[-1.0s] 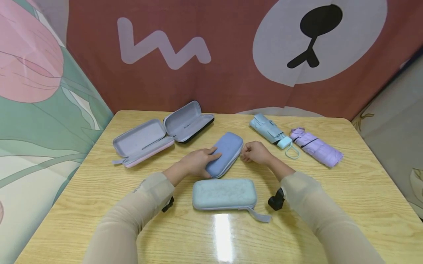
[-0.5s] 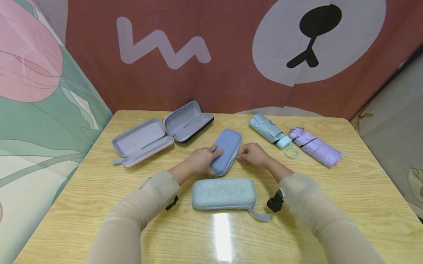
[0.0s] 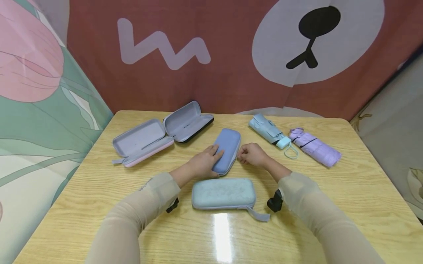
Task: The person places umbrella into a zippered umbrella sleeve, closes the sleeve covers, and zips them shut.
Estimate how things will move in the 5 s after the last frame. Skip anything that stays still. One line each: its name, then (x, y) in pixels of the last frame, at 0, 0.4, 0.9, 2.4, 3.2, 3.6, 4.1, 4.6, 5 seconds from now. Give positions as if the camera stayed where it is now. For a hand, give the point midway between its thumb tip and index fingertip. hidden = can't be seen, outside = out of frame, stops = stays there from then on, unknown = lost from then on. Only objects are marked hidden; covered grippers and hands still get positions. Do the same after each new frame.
left hand: (224, 163) (226, 165) (230, 163) (238, 158) (238, 158) (236, 157) (229, 156) (227, 155) (225, 155)
right hand: (241, 157) (244, 153) (246, 152) (253, 161) (253, 157) (254, 157) (252, 158) stops

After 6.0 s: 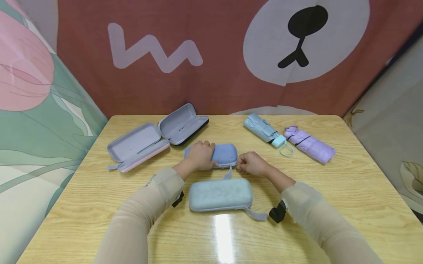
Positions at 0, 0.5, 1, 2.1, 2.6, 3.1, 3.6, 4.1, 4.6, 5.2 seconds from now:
periwinkle blue zippered case: (211, 156) (209, 157) (197, 160) (176, 169) (169, 173) (166, 175) stops
left hand: (218, 155) (216, 157) (204, 159) (183, 167) (176, 172) (172, 171) (178, 159) (178, 145) (173, 135) (169, 125)
right hand: (240, 169) (235, 169) (241, 165) (271, 147) (276, 143) (276, 140) (277, 138) (278, 138) stops

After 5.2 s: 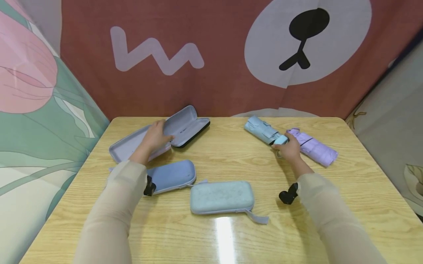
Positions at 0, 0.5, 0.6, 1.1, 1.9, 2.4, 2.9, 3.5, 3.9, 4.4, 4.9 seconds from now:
black zippered case with gray lining: (185, 127) (185, 127) (185, 127) (185, 127) (189, 129) (197, 132) (204, 134) (208, 134) (210, 135) (215, 137) (217, 137)
light blue folded umbrella: (266, 132) (266, 132) (266, 132) (266, 133) (266, 133) (264, 137) (259, 137) (257, 135) (251, 138) (245, 140) (241, 142)
left hand: (170, 127) (167, 124) (167, 124) (165, 124) (167, 125) (175, 125) (183, 124) (187, 124) (192, 123) (197, 122) (198, 122)
right hand: (282, 139) (284, 138) (284, 138) (284, 139) (287, 139) (286, 140) (281, 140) (279, 137) (273, 137) (268, 138) (263, 138)

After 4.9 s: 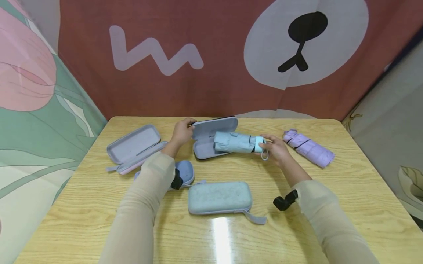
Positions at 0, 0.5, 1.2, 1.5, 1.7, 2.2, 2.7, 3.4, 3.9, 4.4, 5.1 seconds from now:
black zippered case with gray lining: (216, 138) (219, 139) (222, 141) stops
light blue folded umbrella: (239, 143) (235, 145) (228, 147) (226, 147) stops
left hand: (197, 123) (199, 123) (203, 124) (204, 125) (205, 125) (206, 126) (207, 126) (206, 126) (206, 128) stops
right hand: (261, 139) (256, 139) (250, 140) (248, 140) (247, 140) (245, 139) (249, 142) (245, 143) stops

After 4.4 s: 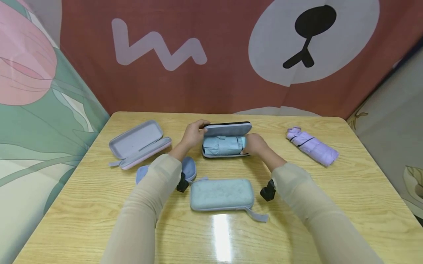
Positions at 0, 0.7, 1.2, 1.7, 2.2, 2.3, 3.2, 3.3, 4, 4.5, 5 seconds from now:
black zippered case with gray lining: (227, 140) (227, 140) (228, 142) (228, 143) (228, 144) (228, 144) (228, 147) (228, 148) (229, 149) stops
left hand: (211, 125) (212, 125) (213, 129) (213, 132) (214, 137) (214, 138) (216, 143) (216, 143) (217, 144) (218, 145) (219, 147)
right hand: (244, 145) (245, 142) (247, 139) (252, 131) (252, 132) (252, 132) (252, 143) (252, 142) (240, 135) (233, 137) (233, 138)

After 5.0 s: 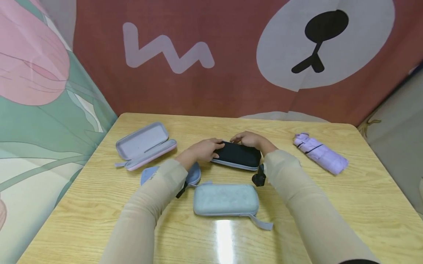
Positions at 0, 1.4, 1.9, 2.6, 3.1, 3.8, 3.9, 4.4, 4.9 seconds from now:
right hand: (239, 142) (236, 144) (238, 144) (244, 145) (252, 146) (259, 150) stops

